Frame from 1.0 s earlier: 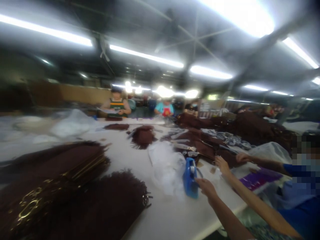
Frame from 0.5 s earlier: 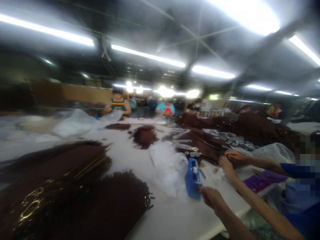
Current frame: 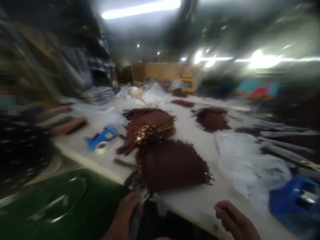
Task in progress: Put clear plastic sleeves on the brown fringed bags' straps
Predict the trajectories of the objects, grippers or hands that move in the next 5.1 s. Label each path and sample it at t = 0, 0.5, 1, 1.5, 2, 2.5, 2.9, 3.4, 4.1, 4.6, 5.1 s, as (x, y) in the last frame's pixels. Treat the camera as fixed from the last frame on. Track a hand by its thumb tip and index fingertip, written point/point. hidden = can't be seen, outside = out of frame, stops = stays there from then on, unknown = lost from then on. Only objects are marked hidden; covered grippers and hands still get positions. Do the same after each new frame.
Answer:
clear plastic sleeve: (137, 219) outside outside outside outside outside outside outside outside outside outside
left hand: (141, 192)/(142, 195) (140, 203)/(139, 204) (138, 204)/(138, 205) (140, 209)/(139, 210) (138, 205)/(139, 210) (138, 206)/(138, 212) (138, 206)/(139, 210) (139, 206)/(137, 211) (138, 209)/(135, 211) (141, 212)/(142, 218) (140, 214)/(141, 217)
right hand: (218, 214)/(218, 219) (145, 207)/(142, 210) (144, 204)/(138, 208) (144, 206)/(139, 198) (145, 209)/(142, 202) (150, 215)/(136, 200) (150, 211)/(142, 209) (149, 212)/(143, 211) (150, 213)/(140, 213) (148, 212)/(141, 216) (147, 212)/(142, 216)

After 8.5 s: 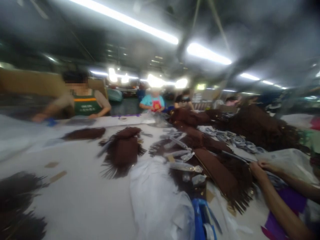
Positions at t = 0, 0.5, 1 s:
brown fringed bag: (18, 210) outside hidden

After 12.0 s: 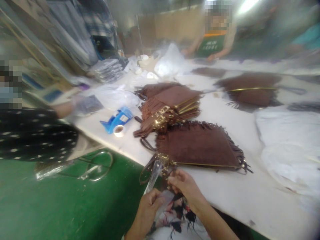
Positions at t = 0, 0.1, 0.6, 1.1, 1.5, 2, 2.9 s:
clear plastic sleeve: (164, 202) (164, 202) (164, 199) (168, 200) (170, 197) (171, 185) (175, 178)
left hand: (164, 197)/(162, 203) (164, 197)/(163, 203) (163, 195)/(162, 200) (170, 192)/(166, 197) (171, 189)/(170, 193) (166, 180)/(169, 178) (173, 167)/(173, 167)
right hand: (168, 178)/(173, 179) (168, 177)/(173, 179) (168, 178)/(172, 180) (172, 175)/(174, 180) (176, 183)/(175, 187) (179, 173)/(179, 180) (180, 164)/(180, 172)

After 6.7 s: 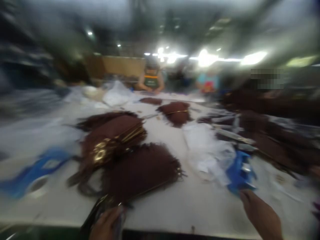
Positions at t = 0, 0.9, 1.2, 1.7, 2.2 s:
clear plastic sleeve: (120, 223) (110, 238) outside (109, 239) (112, 236)
left hand: (122, 200)/(121, 202) (113, 212)/(116, 211) (114, 214)/(116, 213) (111, 210)/(114, 212) (113, 210)/(115, 212)
right hand: (237, 193)/(236, 194) (121, 209)/(111, 217) (121, 208)/(112, 211) (120, 206)/(116, 202) (120, 215)/(117, 216)

